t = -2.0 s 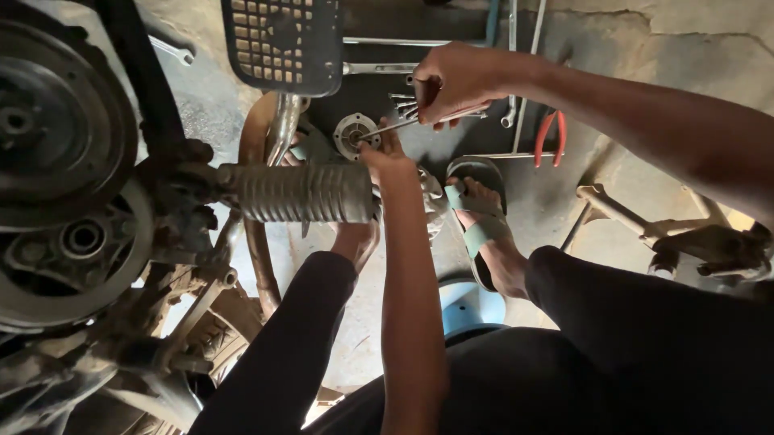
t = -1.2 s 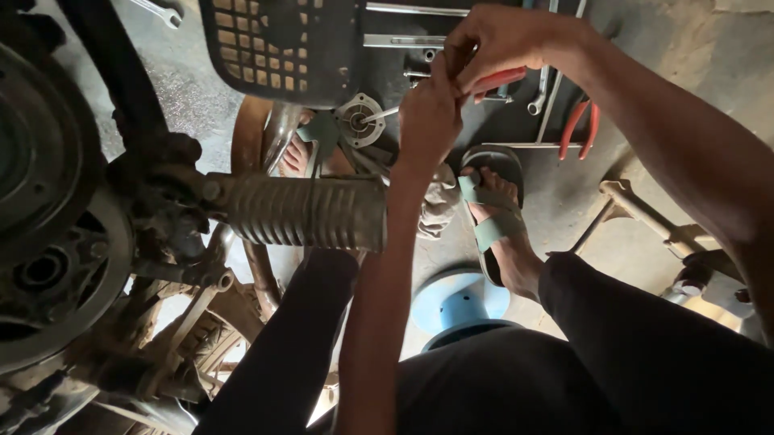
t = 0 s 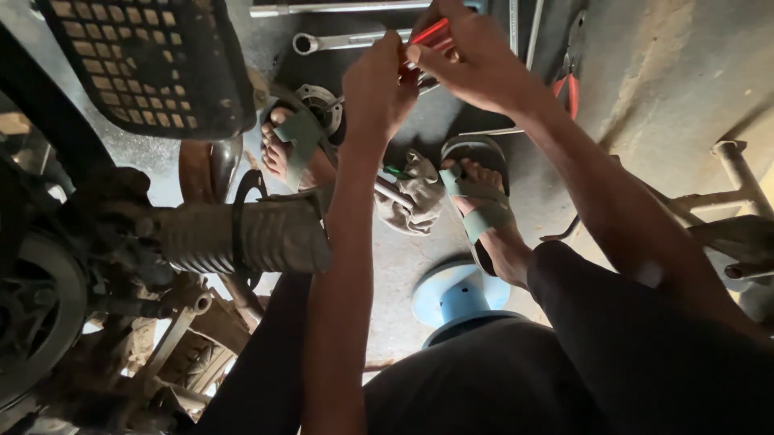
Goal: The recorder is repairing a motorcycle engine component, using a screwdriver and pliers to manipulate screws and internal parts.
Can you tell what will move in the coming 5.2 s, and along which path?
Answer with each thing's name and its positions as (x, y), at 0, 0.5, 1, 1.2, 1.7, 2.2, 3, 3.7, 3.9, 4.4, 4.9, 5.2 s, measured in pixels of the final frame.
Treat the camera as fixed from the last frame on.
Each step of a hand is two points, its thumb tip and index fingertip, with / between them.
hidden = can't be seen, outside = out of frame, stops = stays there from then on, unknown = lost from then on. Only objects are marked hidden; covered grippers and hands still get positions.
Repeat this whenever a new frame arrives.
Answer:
red-handled screwdriver: (397, 63) (393, 46) (386, 36) (381, 36) (369, 47) (364, 47) (442, 91) (412, 89) (414, 85) (406, 91) (413, 99) (419, 84)
red-handled pliers: (568, 75) (568, 75) (596, 82) (614, 79) (461, 28) (516, 20) (613, 7) (579, 2) (567, 12) (661, 31) (673, 22) (573, 42)
left hand: (411, 64)/(401, 49) (411, 41)/(398, 33) (403, 38)/(387, 36) (398, 39)/(382, 35) (387, 44)/(373, 40) (382, 47)/(368, 43) (471, 82)/(458, 79) (430, 88)/(425, 75) (432, 83)/(426, 68) (424, 92)/(415, 78) (430, 96)/(423, 85) (438, 85)/(432, 70)
right hand: (411, 52)/(422, 31) (540, 86)/(590, 55) (574, 114)/(622, 80) (596, 85)/(608, 87) (499, 34)/(498, 24) outside (583, 6)/(586, 20) (549, 8)/(550, 16) (534, 25)/(540, 17) (576, 84)/(591, 59) (615, 35)/(640, 10) (541, 54)/(568, 14)

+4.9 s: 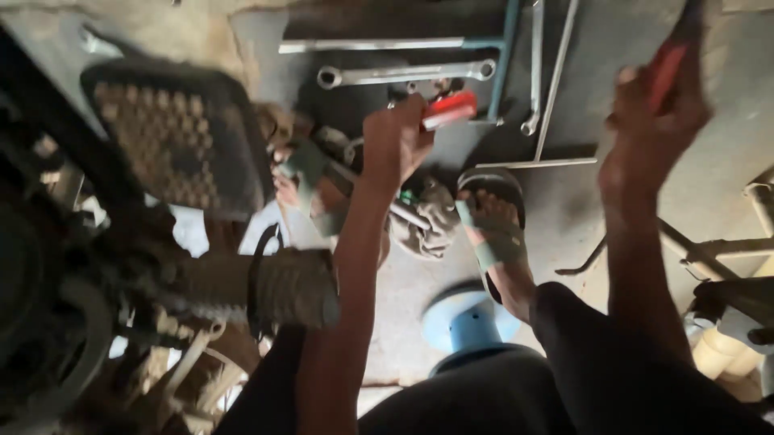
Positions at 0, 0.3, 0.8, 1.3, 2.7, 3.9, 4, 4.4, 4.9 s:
red-handled screwdriver: (414, 122) (420, 108) (417, 116) (413, 119) (397, 139) (412, 141) (411, 139) (402, 139) (401, 150)
red-handled pliers: (672, 58) (572, 72) (504, 66) (513, 94) (697, 139) (746, 158) (485, 179) (559, 138) (524, 142)
left hand: (431, 119)/(424, 108) (439, 108)/(433, 95) (442, 120)/(435, 104) (435, 130)/(427, 110) (418, 150)/(414, 138) (430, 150)/(424, 137) (423, 151)/(418, 137) (427, 152)/(421, 134) (420, 157)/(415, 144)
right hand: (614, 68)/(639, 45) (540, 84)/(569, 44) (481, 99)/(504, 54) (487, 118)/(511, 75) (636, 142)/(650, 139) (480, 195)/(488, 177) (480, 197)/(489, 176) (527, 159)/(543, 147) (497, 165)/(513, 152)

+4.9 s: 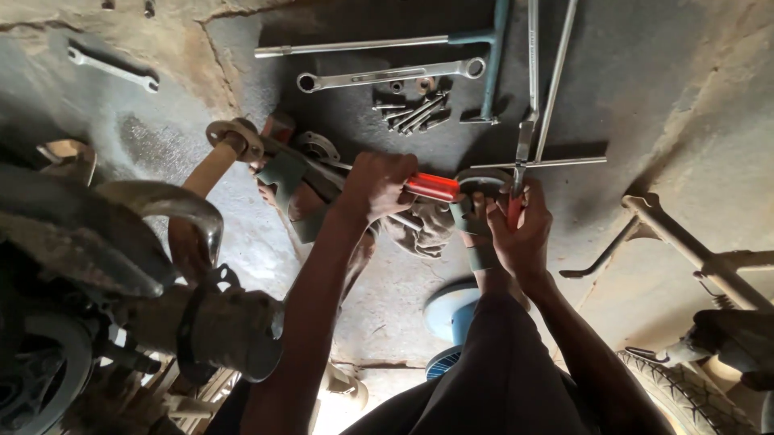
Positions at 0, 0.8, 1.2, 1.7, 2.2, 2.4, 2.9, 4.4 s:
red-handled screwdriver: (393, 179) (388, 178) (439, 197) (394, 237) (391, 231) (391, 224) (391, 221) hidden
red-handled pliers: (518, 184) (457, 215) (571, 172) (549, 179) (549, 179) (549, 179) (549, 179) hidden
round silver metal cover plate: (317, 149) (317, 149) (317, 149) (317, 149) (321, 139) (323, 135) (329, 122) hidden
left hand: (413, 186)/(407, 175) (407, 190)/(401, 176) (475, 196)/(461, 180) (399, 216)/(386, 217) (399, 217)/(392, 209) (398, 217)/(389, 210) (396, 217)/(383, 216) unknown
right hand: (489, 202)/(507, 190) (462, 224)/(470, 208) (552, 176)/(575, 170) (322, 198)/(278, 175) (321, 206)/(284, 175) (315, 218)/(267, 190) (316, 223)/(287, 160) unknown

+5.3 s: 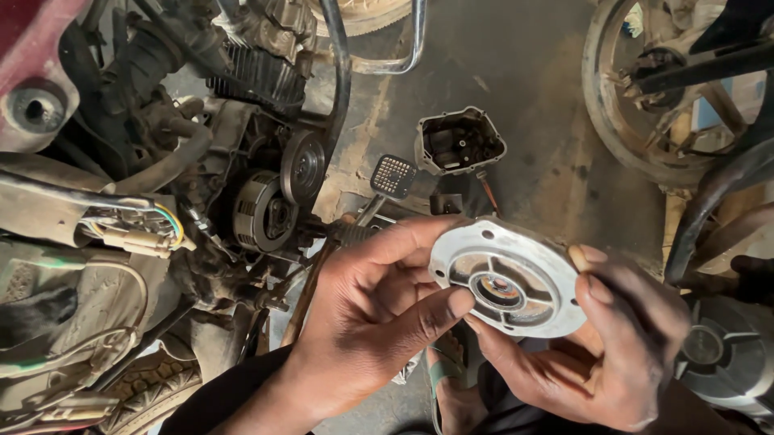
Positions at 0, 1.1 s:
right hand: (491, 303)/(598, 273) (485, 305)/(591, 303)

